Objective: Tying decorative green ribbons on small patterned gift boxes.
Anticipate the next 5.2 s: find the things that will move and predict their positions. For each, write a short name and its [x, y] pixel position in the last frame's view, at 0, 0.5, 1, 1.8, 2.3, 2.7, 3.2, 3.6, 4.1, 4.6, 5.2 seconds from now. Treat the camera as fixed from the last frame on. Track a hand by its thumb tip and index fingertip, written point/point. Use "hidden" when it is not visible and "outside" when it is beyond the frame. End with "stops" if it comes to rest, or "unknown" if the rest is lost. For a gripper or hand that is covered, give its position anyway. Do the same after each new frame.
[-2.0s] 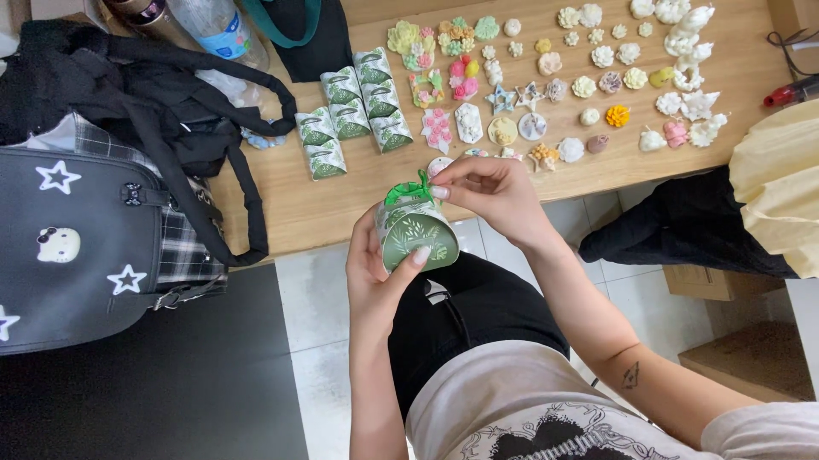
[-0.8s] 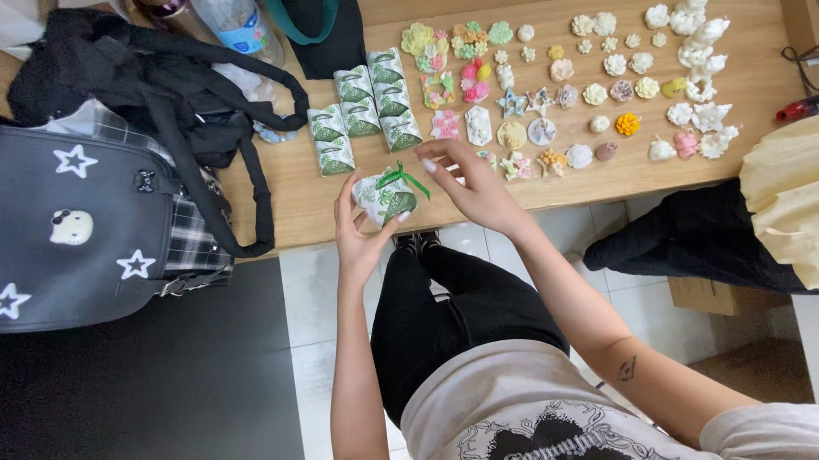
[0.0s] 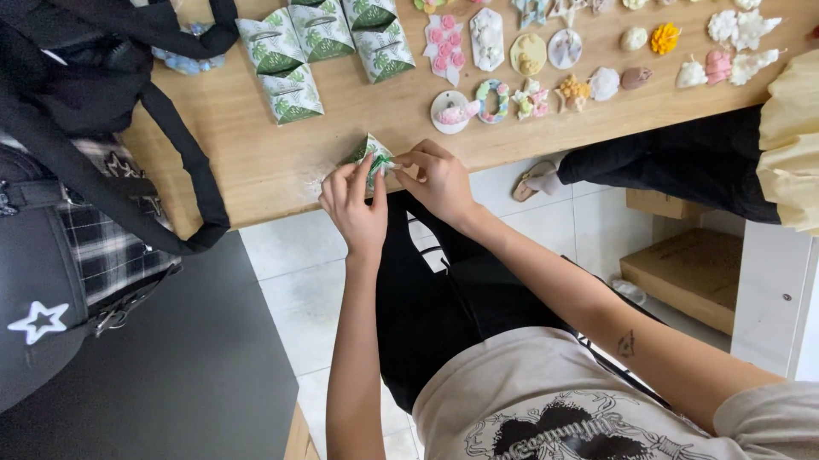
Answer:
leaf-patterned gift box: [369, 162] [371, 161] [370, 162] [368, 158] [368, 157] [366, 160] [363, 160] [368, 160] [368, 160] [369, 163] [481, 324]
green ribbon: [380, 164] [378, 156] [375, 156] [388, 166] [381, 164] [371, 166] [371, 166] [375, 168] [379, 178] [375, 174] [460, 292]
left hand: [380, 174]/[368, 156] [374, 174]/[370, 157] [367, 170]/[364, 153] [365, 176]/[379, 164] [370, 175]/[361, 153] [386, 162]/[387, 190] [381, 182]/[376, 183] [373, 185]/[369, 183] [366, 190]/[364, 188] [360, 189]/[361, 195] [429, 285]/[435, 290]
right hand: [398, 174]/[396, 161] [388, 167]/[387, 159] [393, 162]/[392, 155] [409, 142]/[403, 141] [390, 173]/[391, 152] [401, 171]/[393, 156] [396, 172]/[391, 159] [398, 167]/[398, 163] [400, 177]/[396, 172] [399, 174]/[401, 177] [490, 267]/[483, 278]

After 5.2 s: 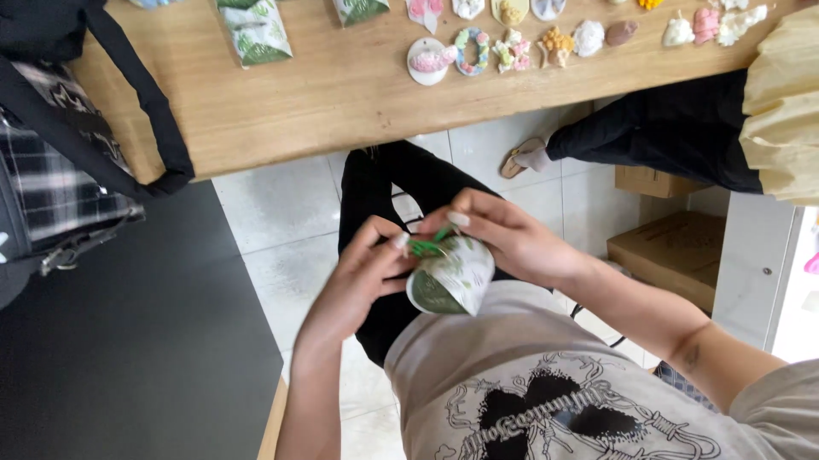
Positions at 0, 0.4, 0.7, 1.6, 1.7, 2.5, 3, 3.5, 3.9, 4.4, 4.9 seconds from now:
leaf-patterned gift box: [450, 276] [483, 314] [480, 312] [487, 328] [485, 329] [471, 313] [461, 305] [488, 343] [482, 323] stops
green ribbon: [429, 244] [479, 289] [466, 273] [478, 304] [478, 307] [465, 303] [452, 288] [476, 315] [473, 303] stops
left hand: [398, 239]/[403, 245] [454, 295]/[452, 284] [445, 279]/[446, 266] [463, 332]/[459, 324] [464, 334]/[459, 328] [460, 330]/[452, 332] [448, 313]/[445, 311] [445, 307]/[441, 310] [459, 327]/[451, 331] [461, 316]/[462, 308] [461, 311]/[464, 302]
right hand: [459, 215]/[452, 227] [503, 270]/[496, 277] [492, 246]/[486, 255] [517, 291]/[511, 301] [517, 305]/[513, 313] [488, 296]/[487, 292] [484, 300]/[489, 300] [493, 302]/[494, 308] [494, 288]/[492, 291] [502, 287]/[499, 288] [504, 276]/[503, 267]

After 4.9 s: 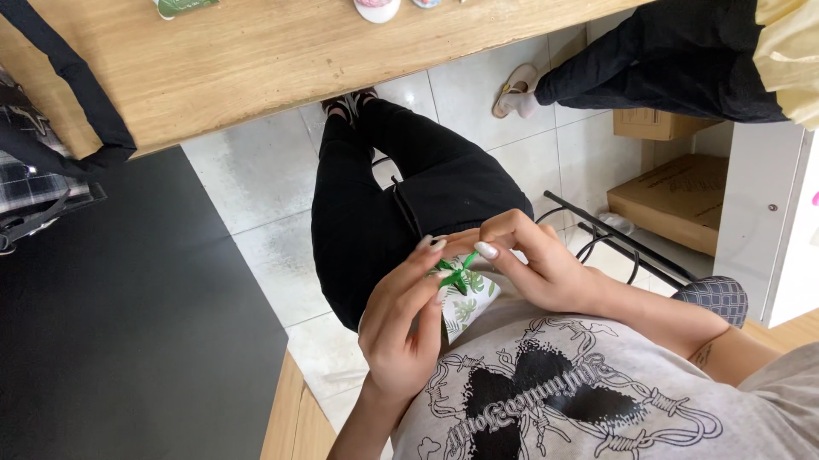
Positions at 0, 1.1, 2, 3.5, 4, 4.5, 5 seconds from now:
leaf-patterned gift box: [465, 298] [446, 294] [466, 299] [464, 315] [464, 314] [466, 316] [471, 317]
green ribbon: [457, 273] [456, 298] [442, 257] [448, 285] [449, 287] [447, 290] [454, 288]
left hand: [437, 285]/[438, 275] [451, 325]/[454, 313] [438, 284]/[444, 270] [435, 303]/[430, 296] [435, 302]/[430, 298] [435, 306]/[431, 298] [439, 311]/[437, 306]
right hand: [489, 249]/[488, 240] [488, 306]/[491, 301] [478, 283]/[468, 279] [481, 307]/[480, 298] [480, 305]/[479, 295] [481, 309]/[480, 301] [487, 300]/[485, 292]

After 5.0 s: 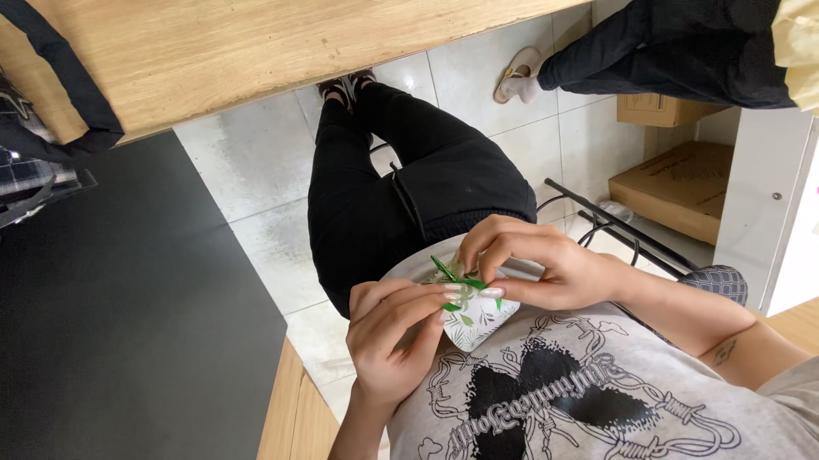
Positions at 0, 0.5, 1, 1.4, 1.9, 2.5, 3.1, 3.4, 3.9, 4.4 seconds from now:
green ribbon: [458, 281] [456, 278] [457, 274] [455, 273] [459, 279] [459, 269] [465, 258] [465, 259] [469, 258] [474, 272]
left hand: [442, 305]/[440, 299] [434, 307]/[432, 303] [436, 299]/[433, 298] [426, 286]/[422, 289] [432, 288]/[430, 289] [437, 277]/[437, 279] [443, 267]/[444, 261] [448, 269]/[446, 254] [464, 278]/[468, 262] [463, 279]/[463, 264]
right hand: [492, 293]/[490, 285] [496, 263]/[492, 260] [491, 258]/[492, 253] [496, 255]/[502, 252] [500, 264]/[499, 262] [501, 263]/[496, 260] [488, 257]/[480, 255] [490, 249]/[490, 251] [495, 258]/[490, 246] [511, 256]/[497, 248]

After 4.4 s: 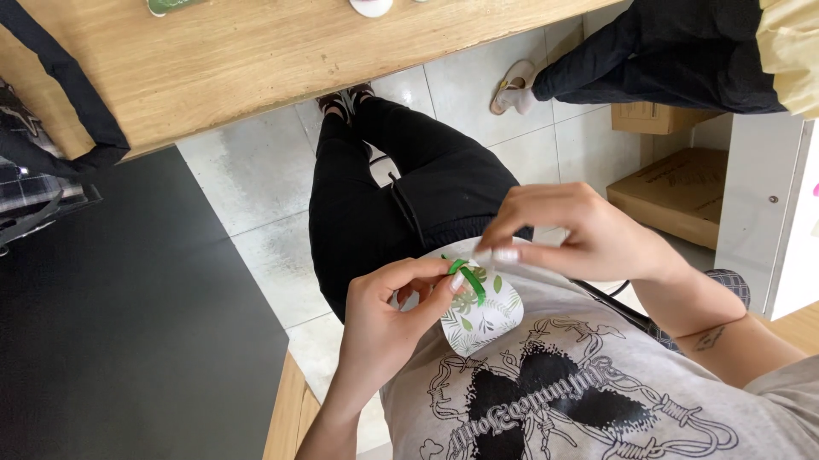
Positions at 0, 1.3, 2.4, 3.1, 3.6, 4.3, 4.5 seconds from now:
leaf-patterned gift box: [480, 310] [483, 310] [471, 308] [466, 316] [461, 321] [469, 312] [469, 312]
green ribbon: [467, 275] [462, 265] [453, 268] [444, 271] [441, 270] stops
left hand: [456, 282]/[456, 267] [456, 284]/[462, 268] [441, 283]/[443, 266] [441, 286]/[439, 271] [437, 282]/[439, 272] stops
right hand: [501, 258]/[488, 250] [491, 271]/[481, 252] [486, 272]/[475, 261] [487, 333]/[492, 332] [476, 306]/[461, 296] [467, 268]/[448, 258] [464, 267]/[448, 259]

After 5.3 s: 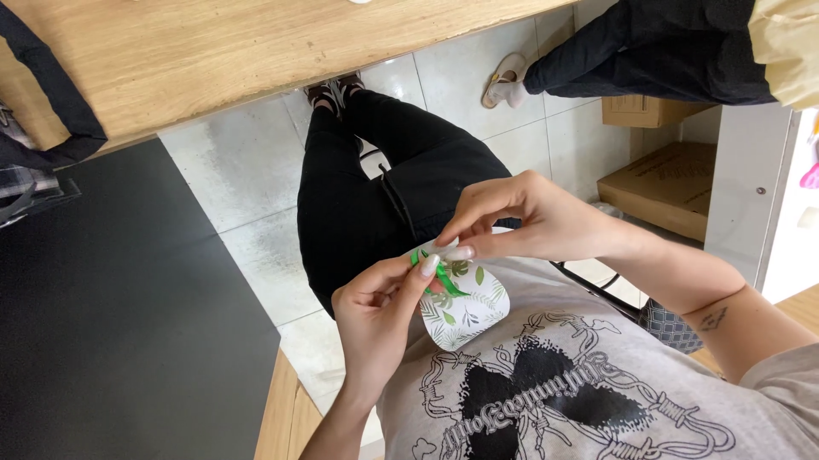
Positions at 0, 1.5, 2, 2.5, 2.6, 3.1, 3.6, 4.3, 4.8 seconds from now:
left hand: [426, 266]/[431, 263] [416, 270]/[421, 264] [404, 275]/[404, 265] [397, 281]/[409, 265] [380, 284]/[410, 271] [409, 298]/[404, 275] [415, 323]/[418, 315] [419, 318]/[419, 316] [427, 281]/[427, 270]
right hand: [467, 256]/[443, 243] [469, 269]/[470, 267] [472, 263]/[469, 261] [470, 267]/[470, 263] [470, 269]/[470, 265] [472, 272]/[471, 268] [465, 280]/[472, 281] [466, 271]/[470, 271] [464, 264]/[457, 260]

